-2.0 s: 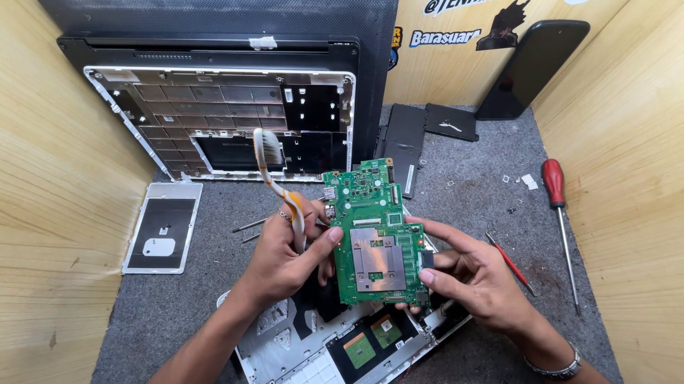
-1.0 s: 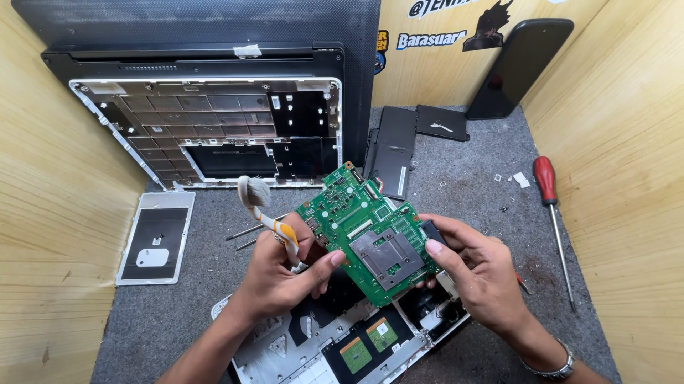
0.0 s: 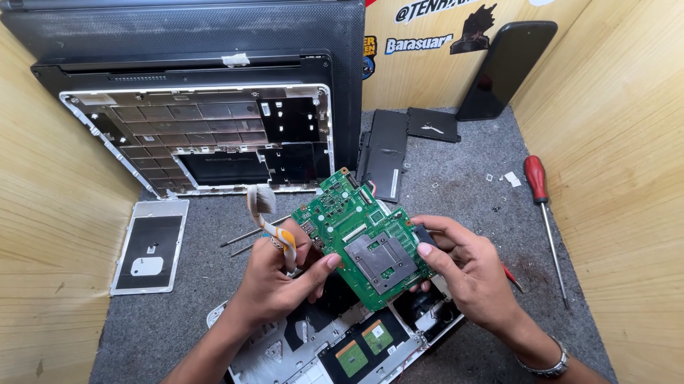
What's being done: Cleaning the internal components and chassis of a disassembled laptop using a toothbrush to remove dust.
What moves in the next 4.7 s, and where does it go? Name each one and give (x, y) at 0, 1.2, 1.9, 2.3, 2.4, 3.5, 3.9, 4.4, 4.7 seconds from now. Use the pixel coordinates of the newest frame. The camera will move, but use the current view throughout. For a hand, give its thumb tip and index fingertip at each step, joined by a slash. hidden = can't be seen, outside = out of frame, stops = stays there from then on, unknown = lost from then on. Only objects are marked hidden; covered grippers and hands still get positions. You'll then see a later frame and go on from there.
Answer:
green laptop motherboard: (363, 239) (367, 241) (368, 240) (369, 241) (368, 239) (367, 241) (369, 242) (374, 238) (391, 229)
orange and white toothbrush: (275, 231) (286, 242) (294, 243) (301, 246) (304, 246) (310, 251) (312, 242) (289, 221) (257, 206)
left hand: (333, 258)/(296, 262) (336, 263)/(301, 272) (337, 262)/(305, 270) (340, 265)/(311, 271) (340, 265)/(314, 267) (342, 265)/(325, 261) (340, 264)/(329, 231) (327, 251)/(299, 259) (286, 224)/(279, 259)
right hand: (421, 248)/(408, 226) (422, 250)/(410, 226) (423, 247)/(409, 223) (425, 245)/(411, 223) (425, 245)/(410, 222) (426, 244)/(410, 220) (426, 241)/(408, 218) (432, 234)/(413, 215) (442, 226)/(429, 206)

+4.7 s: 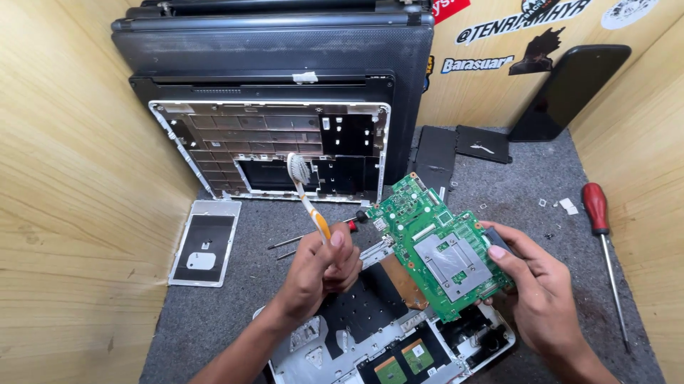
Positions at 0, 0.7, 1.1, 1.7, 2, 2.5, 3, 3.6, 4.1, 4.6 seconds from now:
green laptop motherboard: (438, 247) (422, 265) (429, 256) (427, 254) (422, 257) (426, 257) (441, 245) (447, 245) (437, 252) (446, 251)
orange and white toothbrush: (315, 215) (312, 215) (363, 236) (375, 231) (397, 254) (377, 234) (378, 232) (383, 233) (390, 245) (372, 250)
left hand: (343, 235)/(332, 268) (333, 235)/(374, 212) (359, 254)/(368, 243) (360, 247)/(360, 243) (373, 265)/(376, 266) (361, 247)/(364, 245) (361, 245)/(351, 246) (353, 247)/(357, 247) (369, 256)/(367, 257) (358, 252)/(369, 253)
right hand: (494, 250)/(480, 228) (483, 262)/(463, 240) (487, 260)/(469, 234) (484, 259)/(464, 234) (473, 264)/(455, 236) (480, 266)/(462, 236) (502, 254)/(485, 226) (506, 251)/(490, 224) (503, 261)/(487, 233) (516, 261)/(501, 233)

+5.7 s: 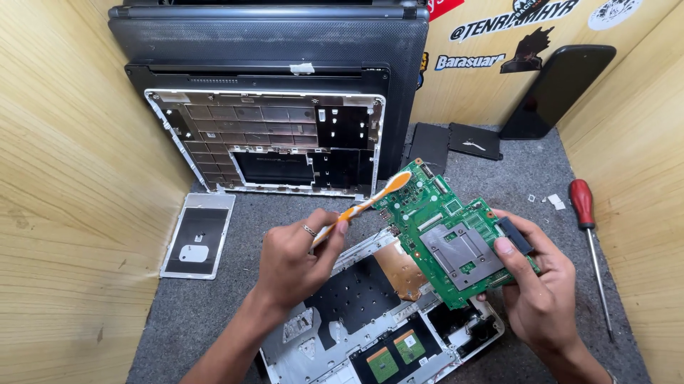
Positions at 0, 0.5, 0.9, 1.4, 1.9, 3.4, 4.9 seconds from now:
green laptop motherboard: (447, 235) (442, 221) (463, 236) (471, 237) (470, 240) (463, 244) (476, 232)
orange and white toothbrush: (352, 213) (377, 226) (390, 240) (379, 233) (388, 240) (390, 247) (396, 253)
left hand: (343, 226)/(339, 228) (364, 241)/(359, 235) (370, 253)/(368, 249) (361, 250)/(362, 249) (371, 254)/(368, 251) (371, 260)/(374, 256) (369, 270)/(372, 267)
right hand: (501, 242)/(491, 216) (499, 236)/(481, 208) (500, 255)/(480, 216) (500, 253)/(509, 194) (495, 257)/(502, 197) (486, 260)/(493, 201) (502, 251)/(511, 187)

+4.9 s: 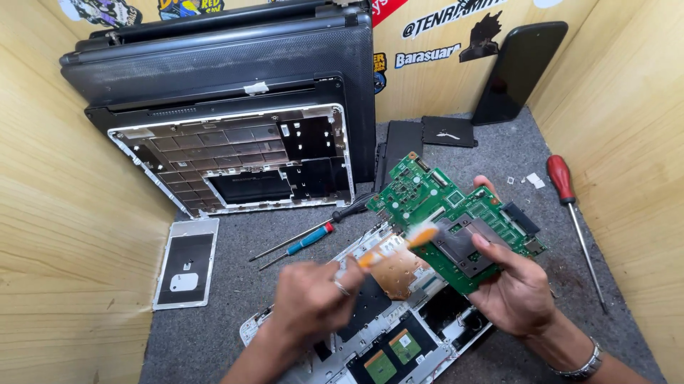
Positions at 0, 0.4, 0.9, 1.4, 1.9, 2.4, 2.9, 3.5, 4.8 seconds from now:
green laptop motherboard: (449, 224) (445, 225) (422, 233) (418, 244) (425, 238) (470, 202) (416, 248) (417, 236) (398, 275)
orange and white toothbrush: (378, 254) (416, 278) (420, 278) (400, 261) (395, 257) (327, 213) (325, 229) (330, 265) (313, 228)
left hand: (354, 275)/(357, 271) (388, 293)/(401, 287) (402, 291)/(395, 287) (386, 279)/(383, 281) (379, 271)/(373, 274) (324, 229)/(324, 228) (347, 243)/(345, 253) (356, 280)/(352, 298) (351, 255)/(344, 233)
right hand: (474, 240)/(477, 176) (537, 212)/(470, 177) (498, 230)/(442, 192) (511, 227)/(430, 202) (511, 222)/(439, 196) (571, 185)/(496, 152) (496, 205)/(405, 217) (453, 239)/(444, 205) (438, 253)/(421, 237)

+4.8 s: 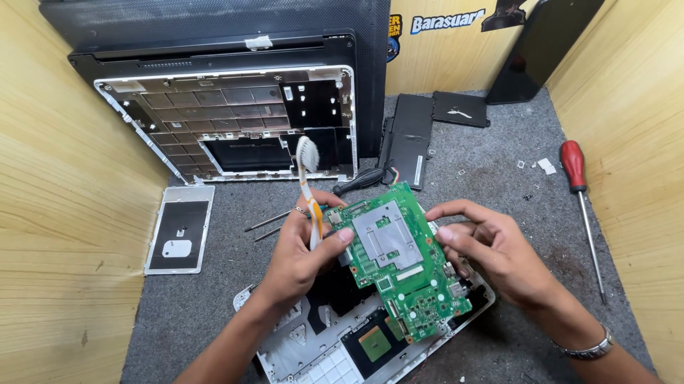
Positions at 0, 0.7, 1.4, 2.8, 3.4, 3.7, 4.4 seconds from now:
green laptop motherboard: (398, 256) (395, 240) (395, 235) (354, 207) (365, 214) (391, 279) (433, 253)
orange and white toothbrush: (312, 203) (317, 195) (312, 193) (254, 176) (238, 218) (307, 332) (336, 325)
left hand: (351, 233)/(344, 210) (347, 224)/(337, 207) (345, 222)/(335, 205) (303, 198)/(292, 184) (307, 220)/(282, 204) (330, 287)/(358, 247) (359, 280)/(364, 281)
right hand: (441, 236)/(425, 219) (453, 279)/(451, 268) (451, 280)/(443, 267) (426, 250)/(426, 232) (475, 233)/(425, 242) (454, 232)/(438, 224) (498, 230)/(474, 192)

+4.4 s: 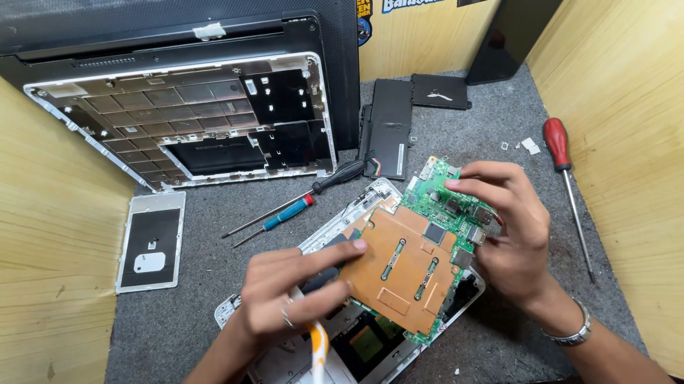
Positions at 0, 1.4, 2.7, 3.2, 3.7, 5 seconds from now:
green laptop motherboard: (417, 251) (447, 150) (461, 135) (471, 127) stops
orange and white toothbrush: (317, 339) (337, 228) (352, 216) (348, 220) (382, 251) (384, 255)
left hand: (339, 289)/(345, 288) (310, 247)/(321, 236) (318, 242)/(336, 222) (320, 247)/(337, 222) (358, 276)/(369, 257) (350, 281)/(376, 254)
right hand: (483, 219)/(456, 182) (461, 185)/(462, 173) (455, 173)/(450, 155) (463, 170)/(463, 142) (466, 166)/(466, 140) (473, 165)/(472, 140)

